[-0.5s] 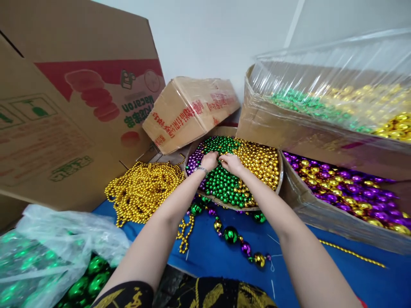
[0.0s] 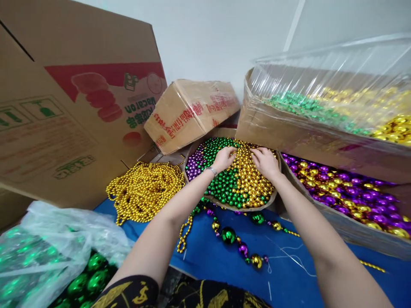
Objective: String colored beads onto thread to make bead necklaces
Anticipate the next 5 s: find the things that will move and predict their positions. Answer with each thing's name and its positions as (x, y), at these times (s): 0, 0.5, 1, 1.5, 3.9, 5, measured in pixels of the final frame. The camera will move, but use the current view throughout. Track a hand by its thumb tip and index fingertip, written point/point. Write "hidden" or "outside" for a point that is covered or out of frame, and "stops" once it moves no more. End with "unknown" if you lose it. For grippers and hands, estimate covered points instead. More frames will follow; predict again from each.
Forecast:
multicolored bead necklace on thread: (229, 234) (229, 234) (229, 234) (226, 234) (225, 254) (251, 264)
long beading needle: (273, 242) (273, 242) (273, 242) (276, 245) hidden (325, 228)
left hand: (235, 156)/(236, 151) (228, 165)/(229, 162) (254, 168)/(254, 162) (272, 271)/(274, 263) (220, 273)/(223, 237) unknown
right hand: (253, 156)/(251, 150) (258, 175)/(253, 168) (291, 202)/(284, 196) (304, 266)/(299, 264) unknown

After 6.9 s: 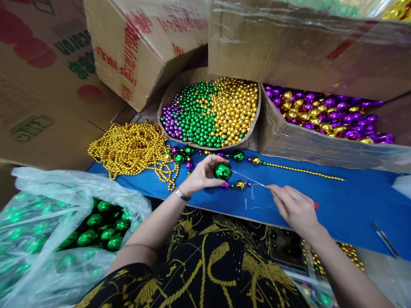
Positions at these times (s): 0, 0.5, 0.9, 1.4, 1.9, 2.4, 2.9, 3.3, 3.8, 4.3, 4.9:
long beading needle: (249, 179) (251, 180) (253, 181) (254, 184) (251, 184) (251, 168) (263, 161) (273, 160) (274, 161) (257, 160) (254, 163)
large green bead: (222, 171) (224, 172) (226, 172) (239, 174) (243, 175) (259, 179) (269, 172) (278, 171) (280, 172) (266, 172) (262, 173)
small gold bead: hidden hidden hidden hidden hidden hidden hidden hidden hidden (235, 136) (243, 151)
left hand: (225, 184)/(225, 162) (227, 184)/(229, 164) (229, 185)/(232, 164) (241, 184)/(239, 164) (247, 186)/(244, 167) (220, 139)/(222, 138) (215, 131)/(214, 128) (216, 131)/(216, 127) (220, 133)/(220, 131) (235, 138)/(238, 133) (245, 150)/(248, 145)
right hand: (274, 194)/(265, 188) (278, 193)/(270, 189) (280, 193)/(274, 188) (266, 193)/(261, 189) (256, 191)/(251, 189) (268, 190)/(265, 193) (277, 186)/(272, 188) (284, 184)/(280, 186) (284, 184)/(281, 188) (274, 185)/(269, 186) (274, 187)/(269, 185)

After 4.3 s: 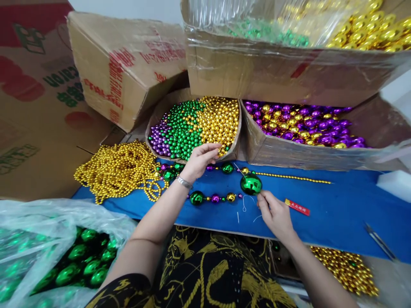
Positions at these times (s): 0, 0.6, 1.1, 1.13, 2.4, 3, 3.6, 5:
multicolored bead necklace on thread: (197, 198) (197, 198) (197, 198) (197, 198) (209, 188) (199, 197) stops
long beading needle: (242, 173) (239, 175) (257, 196) (258, 195) outside (310, 153) (274, 157) (260, 160)
large green bead: (251, 184) (248, 185) (252, 192) (251, 192) stops
small gold bead: (220, 150) (227, 164) (246, 186) (246, 187) (261, 196) stops
large purple bead: hidden hidden hidden hidden hidden (297, 116) (263, 134) (269, 172)
left hand: (219, 152)/(221, 148) (227, 165)/(230, 159) (248, 182)/(247, 183) (248, 182)/(248, 183) (281, 139)/(286, 140) (297, 119)/(302, 116) (262, 128)/(265, 129) (240, 153)/(242, 148)
right hand: (259, 197)/(256, 198) (260, 199)/(255, 197) (260, 197)/(256, 194) (262, 196)/(258, 192) (374, 144)/(353, 150) (313, 176)/(303, 169) (291, 181)/(281, 175) (274, 183)/(271, 180)

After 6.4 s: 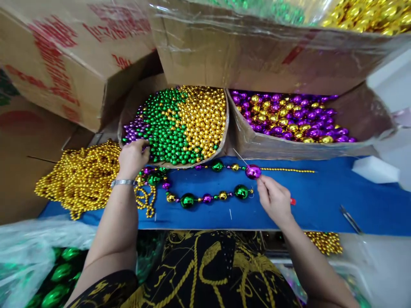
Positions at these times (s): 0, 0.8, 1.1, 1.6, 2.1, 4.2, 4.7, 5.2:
multicolored bead necklace on thread: (187, 201) (187, 201) (187, 201) (187, 201) (187, 201) (217, 201) (208, 199) (209, 200)
long beading needle: (243, 161) (237, 163) (239, 168) (240, 173) (247, 173) (344, 204) (336, 208) (336, 208)
large purple bead: (253, 172) (251, 173) (250, 177) (248, 180) (254, 180) stops
small green bead: hidden hidden (199, 152) (223, 159) (234, 160) (294, 187) stops
left hand: (148, 149)/(149, 145) (154, 152)/(157, 145) (195, 151)/(197, 146) (222, 155)/(225, 154) (234, 158)/(235, 156) (316, 164)/(302, 166) (311, 166)/(294, 166) (292, 159)/(275, 161)
right hand: (258, 182)/(253, 179) (255, 184)/(251, 181) (256, 187)/(251, 184) (257, 191)/(252, 186) (263, 190)/(257, 187) (360, 187)/(356, 192) (316, 175)/(313, 170) (317, 173)/(312, 174)

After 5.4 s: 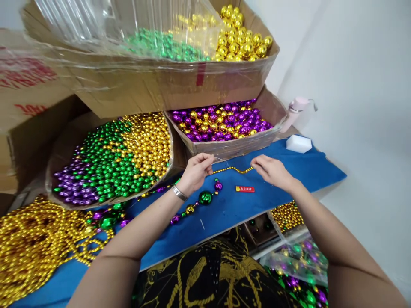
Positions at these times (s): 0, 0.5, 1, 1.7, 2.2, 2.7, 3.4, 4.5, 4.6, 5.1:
multicolored bead necklace on thread: (175, 218) (182, 217) (171, 229) (147, 266) (151, 198) (120, 254) (160, 251) (163, 249) (162, 246) (158, 246)
large green bead: (205, 198) (205, 198) (205, 198) (205, 198) hidden hidden (205, 211) hidden hidden (206, 202)
large purple bead: (218, 187) (218, 187) (218, 187) (218, 187) hidden hidden (210, 197) hidden hidden (214, 191)
left hand: (218, 158)/(212, 161) (231, 174)/(227, 178) (225, 177)/(223, 180) (228, 170)/(225, 174) (220, 191)/(218, 194) (245, 208)/(244, 206) (224, 194)/(223, 190) (219, 202)/(225, 200) (219, 202)/(224, 201) (198, 195)/(198, 196)
right hand: (253, 165)/(251, 167) (227, 173)/(220, 167) (231, 173)/(233, 173) (244, 50)/(257, 95) unknown

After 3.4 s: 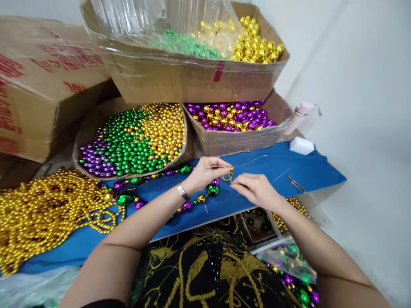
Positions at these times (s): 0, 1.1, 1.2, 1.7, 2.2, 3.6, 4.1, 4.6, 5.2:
multicolored bead necklace on thread: (175, 211) (179, 208) (178, 207) (172, 210) (147, 214) (133, 222) (108, 266) (150, 254) (168, 241)
large green bead: (213, 189) hidden hidden (213, 183) (206, 186) (158, 156) (89, 143) (162, 168) (185, 171)
large purple bead: (216, 181) hidden hidden (219, 177) (206, 177) (173, 105) (71, 24) (164, 125) (189, 146)
left hand: (233, 170)/(232, 169) (229, 174)/(234, 174) (229, 174)/(233, 174) (209, 172)/(209, 174) (199, 163)/(198, 170) unknown
right hand: (235, 179)/(233, 182) (232, 173)/(226, 176) (229, 181)/(223, 185) (233, 175)/(232, 180) (241, 168)/(240, 174) (184, 83)/(204, 88) unknown

